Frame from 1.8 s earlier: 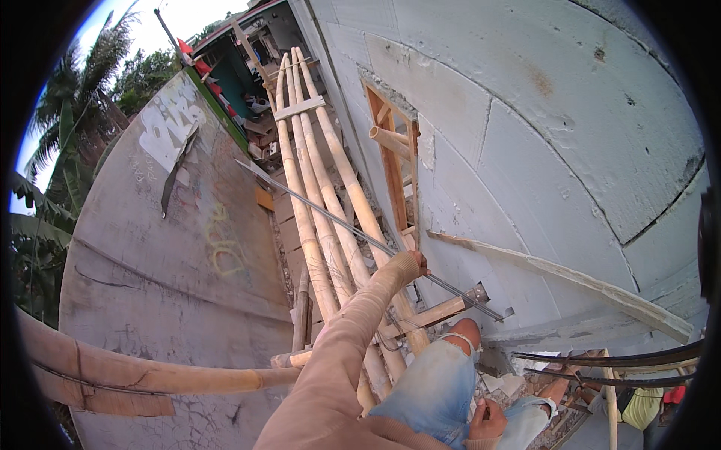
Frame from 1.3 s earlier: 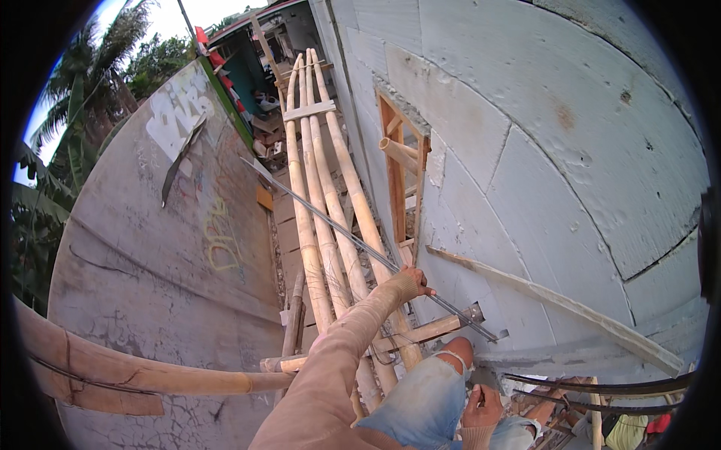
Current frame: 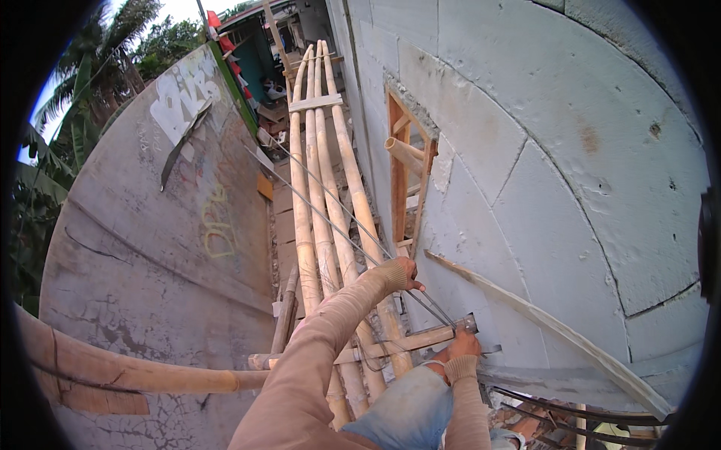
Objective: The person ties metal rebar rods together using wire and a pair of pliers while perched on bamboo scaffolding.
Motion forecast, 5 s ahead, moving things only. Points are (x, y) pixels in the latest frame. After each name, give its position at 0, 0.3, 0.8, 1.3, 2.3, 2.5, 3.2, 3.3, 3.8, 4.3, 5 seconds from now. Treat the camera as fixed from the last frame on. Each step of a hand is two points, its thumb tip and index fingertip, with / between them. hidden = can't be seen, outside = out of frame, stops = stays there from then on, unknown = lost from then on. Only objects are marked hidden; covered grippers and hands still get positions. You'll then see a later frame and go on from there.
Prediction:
long dark grey rebar rod: (363, 228) (361, 188) (390, 139) (698, 257) hidden hidden (671, 355) (671, 342) hidden hidden (667, 353)
left hand: (424, 290)/(405, 284) (430, 261)/(407, 259) (504, 302)/(481, 297) unknown
right hand: (458, 340)/(459, 331) (455, 341)/(457, 328) (466, 392)/(472, 382) (521, 434)/(529, 429) outside outside (536, 401)/(542, 394) (535, 398)/(540, 392) (519, 397)/(521, 394) (516, 395)/(518, 393) (515, 394)/(514, 395)

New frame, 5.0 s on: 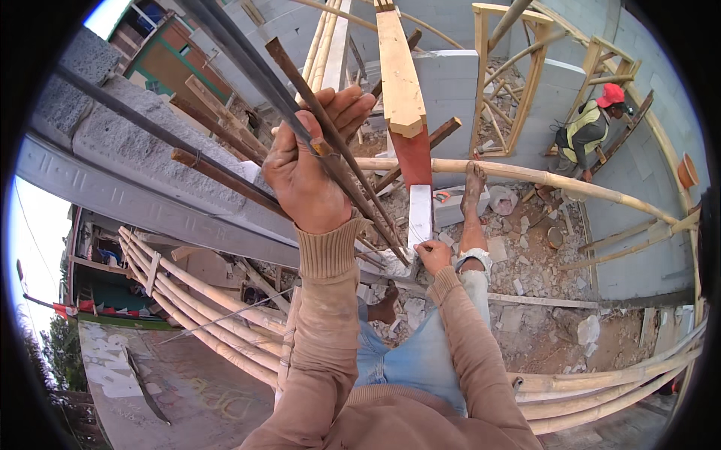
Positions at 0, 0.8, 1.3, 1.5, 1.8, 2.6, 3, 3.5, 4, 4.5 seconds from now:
long dark grey rebar rod: (282, 107) (269, 98) (278, 128) (288, 125) (290, 126) (287, 157) (281, 140) (284, 145) (277, 146) (257, 140)
thin tie wire: (418, 236) (412, 248) (408, 249) (408, 250) (405, 251) (403, 247) (402, 245) hidden hidden hidden
left hand: (301, 115)/(328, 94) (253, 131)/(297, 86) (256, 119)/(282, 81) (261, 115)/(285, 75) (275, 121)/(288, 87) (271, 120)/(312, 100) (276, 114)/(321, 112) (288, 116)/(325, 127) (282, 119)/(312, 139) (264, 117)/(306, 136)
right hand: (416, 248)/(420, 248) (410, 262)/(409, 257) (409, 260)/(409, 257) (407, 259)/(408, 257) (403, 258)/(408, 258) (401, 256)/(405, 252) (400, 255)/(402, 248) (401, 257)/(405, 247) (402, 257)/(405, 250) (413, 253)/(415, 244)

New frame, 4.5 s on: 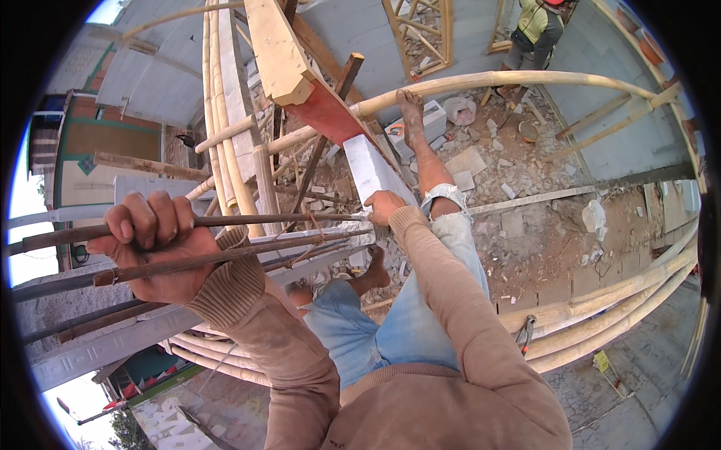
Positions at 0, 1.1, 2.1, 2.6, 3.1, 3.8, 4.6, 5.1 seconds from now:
long dark grey rebar rod: (96, 280) (97, 224) (119, 230) (121, 231) (106, 235) (103, 221) (110, 202) (112, 201)
left hand: (91, 254)/(127, 237) (99, 244)/(131, 210) (89, 249)/(121, 221) (89, 242)/(126, 235) (90, 248)/(124, 238) (99, 231)/(136, 221) (181, 266)/(192, 197) (330, 230)/(324, 217)
right hand: (368, 215)/(367, 204) (348, 226)/(351, 217) (356, 224)/(353, 218) (355, 225)/(353, 220) (348, 228)/(349, 220) (343, 225)/(340, 214) stops

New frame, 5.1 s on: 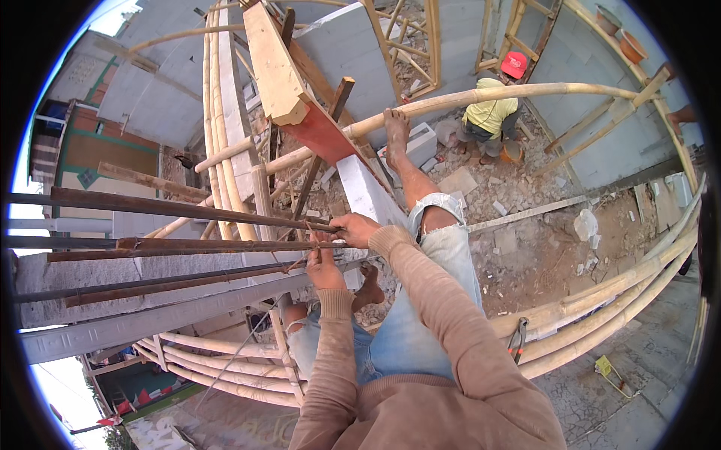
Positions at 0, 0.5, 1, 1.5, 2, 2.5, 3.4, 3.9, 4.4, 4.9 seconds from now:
long dark grey rebar rod: (118, 206) (120, 219) (132, 233) (132, 261) (145, 282) (151, 283) (144, 257) stops
thin tie wire: (330, 228) (327, 229) (331, 224) (332, 225) (338, 213) (333, 232) stops
left hand: (324, 243)/(319, 231) (323, 236)/(328, 223) (320, 235)/(333, 225) (321, 237)/(334, 224) (314, 241)/(324, 229) (325, 242)/(325, 234) (320, 253)/(327, 237) (323, 248)/(329, 234) (328, 241)/(332, 231) (325, 238)/(332, 226)
right hand: (334, 237)/(333, 233) (337, 237)/(330, 233) (342, 218)/(335, 215) (355, 209)/(341, 212) (360, 199)/(347, 203) (345, 239)/(337, 233) (334, 234)/(335, 231) (338, 235)/(335, 231) stops

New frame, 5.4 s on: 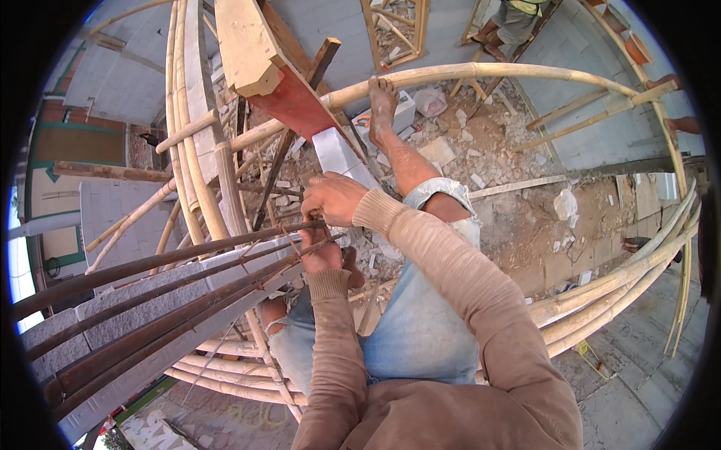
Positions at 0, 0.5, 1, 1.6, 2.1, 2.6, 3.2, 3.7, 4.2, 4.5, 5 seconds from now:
long dark grey rebar rod: (99, 280) (100, 290) (96, 288) (93, 285) (103, 311) (99, 299) (103, 315) (113, 313) (109, 306) (108, 299) (109, 296)
left hand: (302, 230)/(307, 215) (302, 232)/(306, 215) (302, 230)/(307, 213) (304, 229)/(307, 213) (302, 234)/(306, 217) (304, 231)/(310, 218) (306, 233)/(304, 218) (316, 231)/(311, 220) (315, 230)/(312, 223) (314, 228)/(315, 222) (307, 232)/(308, 221)
right hand: (320, 214)/(315, 218) (322, 221)/(314, 217) (320, 231)/(318, 225) (323, 219)/(320, 220) (320, 218)/(313, 218) (320, 233)/(321, 224) (317, 226)/(310, 221) (319, 221)/(321, 218) (325, 223)/(319, 220) stops

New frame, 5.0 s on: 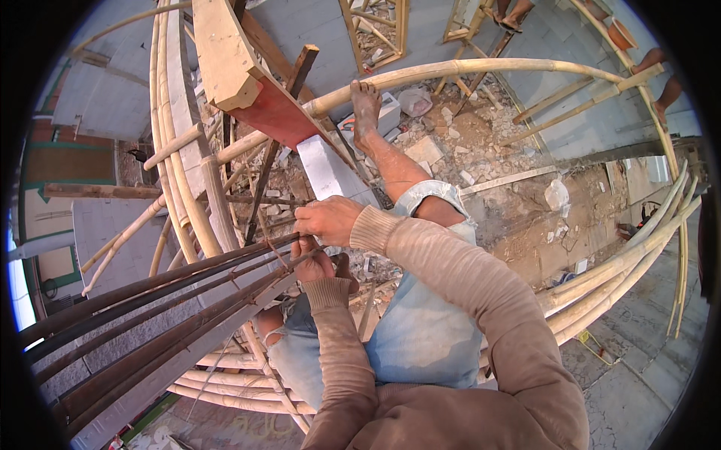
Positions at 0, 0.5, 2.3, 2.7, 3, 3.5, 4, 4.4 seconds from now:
long dark grey rebar rod: (107, 316) (86, 329) (149, 286) (212, 262) (109, 274) (120, 316) (135, 331) (135, 334)
pliers with orange and black handles: hidden hidden (507, 344) (509, 336) (530, 290) (355, 201) (342, 201) (342, 202)
thin tie wire: (301, 234) (301, 237) hidden hidden (314, 223) (310, 233) (308, 234) (304, 236)
left hand: (299, 241)/(299, 230) (300, 245)/(300, 231) (294, 238)/(292, 225) (282, 238)/(281, 224) (296, 240)/(298, 225) (305, 245)/(302, 231) stops
right hand: (317, 232)/(304, 230) (317, 235)/(306, 231) (503, 315)/(534, 299) (491, 358)/(516, 344) (521, 308)/(522, 291) (383, 188)/(381, 175) (368, 187)/(365, 174) (376, 195)/(375, 186)

